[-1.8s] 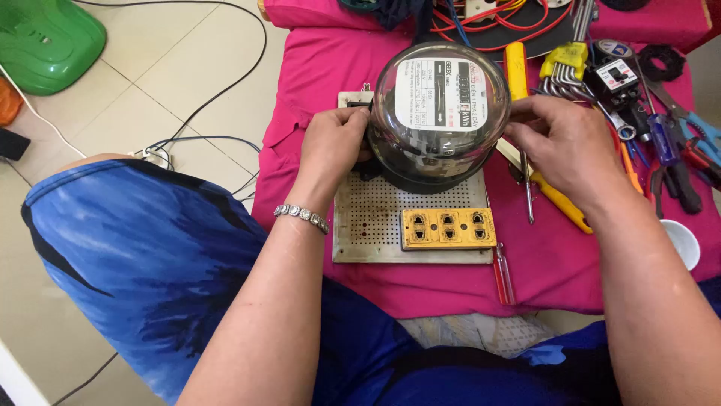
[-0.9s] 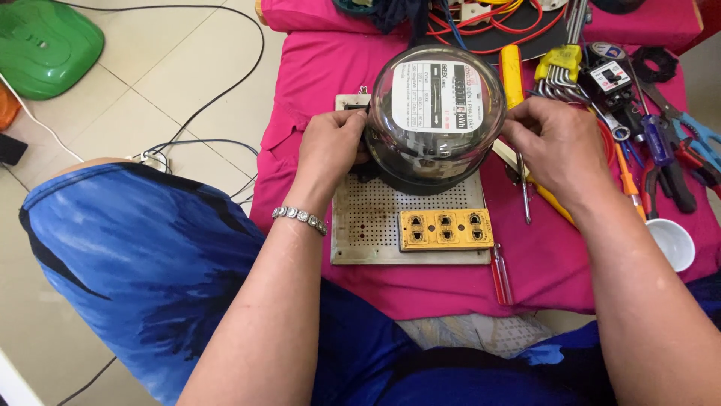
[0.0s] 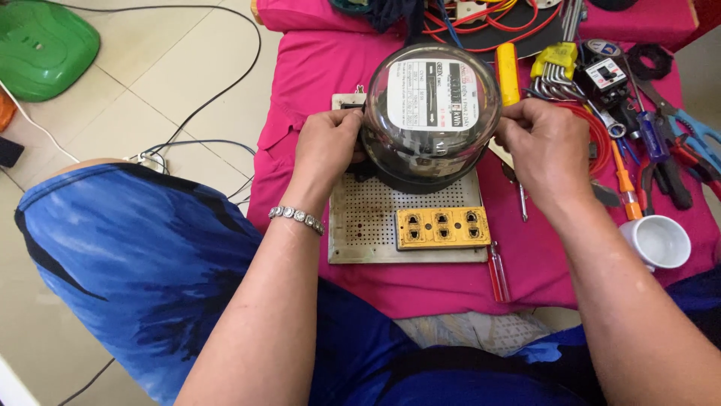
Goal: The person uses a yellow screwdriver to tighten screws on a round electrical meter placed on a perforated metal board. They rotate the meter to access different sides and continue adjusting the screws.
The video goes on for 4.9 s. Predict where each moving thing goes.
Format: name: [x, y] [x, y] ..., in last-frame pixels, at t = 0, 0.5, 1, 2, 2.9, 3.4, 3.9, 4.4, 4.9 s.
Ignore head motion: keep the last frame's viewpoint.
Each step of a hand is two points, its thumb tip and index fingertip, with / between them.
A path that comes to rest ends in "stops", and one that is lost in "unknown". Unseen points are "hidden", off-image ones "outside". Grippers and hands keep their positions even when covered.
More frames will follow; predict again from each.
small metal screw: hidden hidden hidden [554, 154] [377, 90] hidden hidden hidden hidden
left hand: [356, 115]/[363, 124] [361, 120]/[365, 120] [356, 121]/[361, 121] [352, 119]/[356, 131] [366, 96]/[372, 78] [327, 111]/[330, 105] [346, 128]/[346, 115] [354, 123]/[355, 113] [354, 123]/[355, 119]
right hand: [503, 124]/[502, 119] [501, 126]/[498, 116] [495, 121]/[494, 119] [565, 155]/[567, 150] [387, 101]/[379, 49] [450, 55]/[446, 36] [506, 112]/[509, 98] [498, 120]/[498, 110] [494, 121]/[494, 116]

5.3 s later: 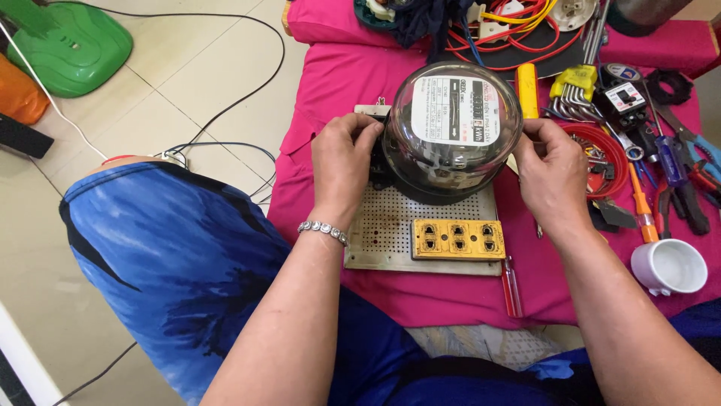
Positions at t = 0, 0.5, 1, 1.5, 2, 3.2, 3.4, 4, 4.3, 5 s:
large yellow and red screwdriver: [528, 111] [528, 111] [528, 111] [528, 111] [528, 111] [530, 112] [534, 105] [636, 57] [631, 60] [612, 65]
left hand: [375, 130]/[374, 126] [374, 134]/[380, 112] [376, 133]/[376, 129] [373, 128]/[371, 119] [373, 132]/[377, 128] [374, 132]/[373, 133] stops
right hand: [515, 135]/[512, 133] [514, 134]/[510, 131] [514, 137]/[512, 135] [516, 137]/[513, 132] [517, 137]/[514, 130] [519, 127]/[542, 130] [524, 120]/[545, 124] [618, 69]/[588, 68] [628, 38]/[566, 56] [589, 50]/[535, 79]

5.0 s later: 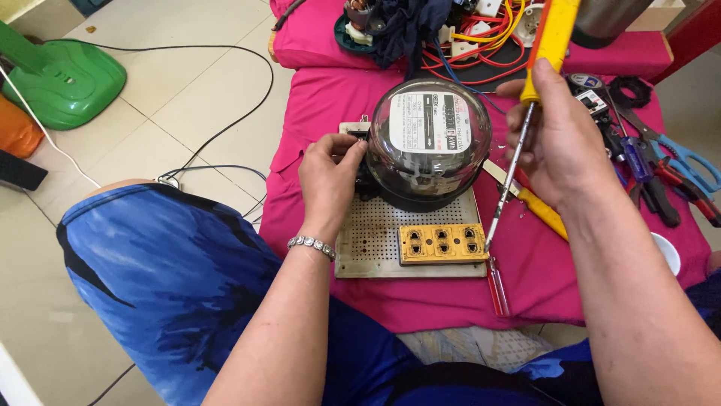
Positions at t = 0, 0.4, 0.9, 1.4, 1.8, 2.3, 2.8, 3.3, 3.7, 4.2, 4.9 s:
large yellow and red screwdriver: [534, 86] [500, 46] [409, 17] [384, 18] [376, 23] [385, 15] [380, 23] [372, 30] [365, 39] [377, 41] [370, 53]
left hand: [361, 147]/[354, 144] [355, 145]/[354, 146] [350, 155]/[358, 143] [357, 158]/[360, 144] [358, 152]/[359, 142] [360, 150]/[359, 141] [357, 157]/[358, 143] [358, 156]/[359, 143] [362, 150]/[361, 135] [363, 148]/[366, 136] [364, 151]/[368, 139]
right hand: [546, 63]/[503, 91] [500, 34]/[471, 44] [385, 28]/[390, 26] [359, 30]/[369, 20] [355, 35]/[360, 25] [354, 29]/[376, 20] [371, 53]/[367, 12] [365, 59]/[380, 19] [352, 67]/[354, 18] [363, 88]/[368, 89] [362, 106]/[365, 109]

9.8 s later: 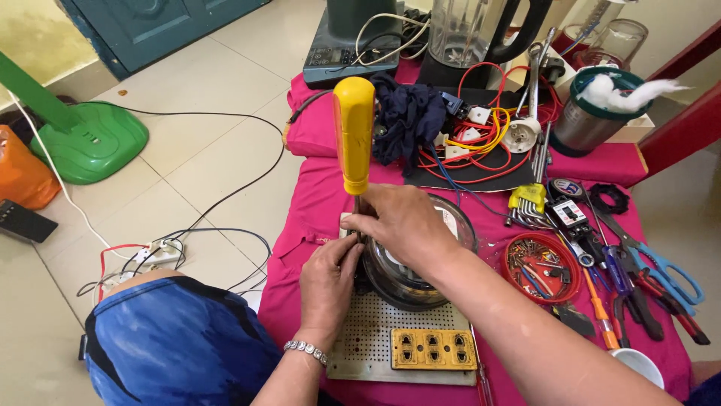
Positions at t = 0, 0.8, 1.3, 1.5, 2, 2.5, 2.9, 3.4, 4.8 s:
large yellow and red screwdriver: [356, 176] [356, 174] [372, 178] [353, 169] [349, 168] [356, 176] [354, 176] [353, 177] [348, 183]

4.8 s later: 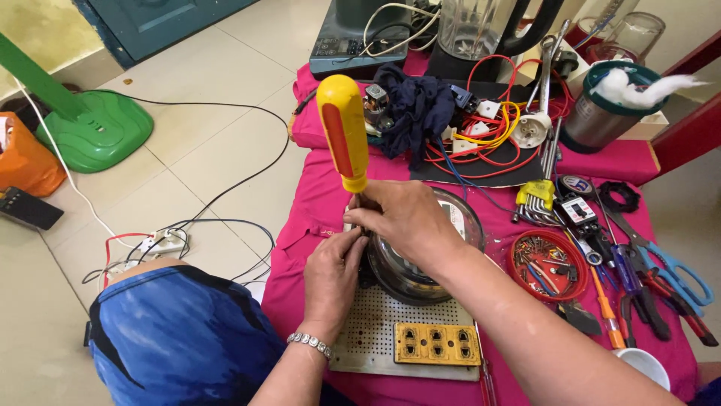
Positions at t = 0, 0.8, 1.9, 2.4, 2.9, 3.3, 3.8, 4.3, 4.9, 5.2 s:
large yellow and red screwdriver: [354, 175] [368, 178] [571, 103] [588, 162] [578, 167] [567, 168] [559, 172] [548, 172] [535, 184] [537, 185]
left hand: [363, 239]/[365, 231] [363, 239]/[365, 229] [356, 245]/[356, 238] [335, 237]/[339, 222] [483, 333]/[491, 320] [512, 282]/[518, 270] [487, 231]/[502, 236] [478, 238]/[489, 241] stops
right hand: [348, 219]/[365, 218] [355, 219]/[375, 224] [499, 152]/[498, 154] [524, 204]/[525, 199] [517, 210]/[516, 207] [515, 215]/[511, 209] [503, 214]/[504, 207] [500, 227]/[501, 221] [495, 234]/[490, 224] [482, 231]/[491, 226]

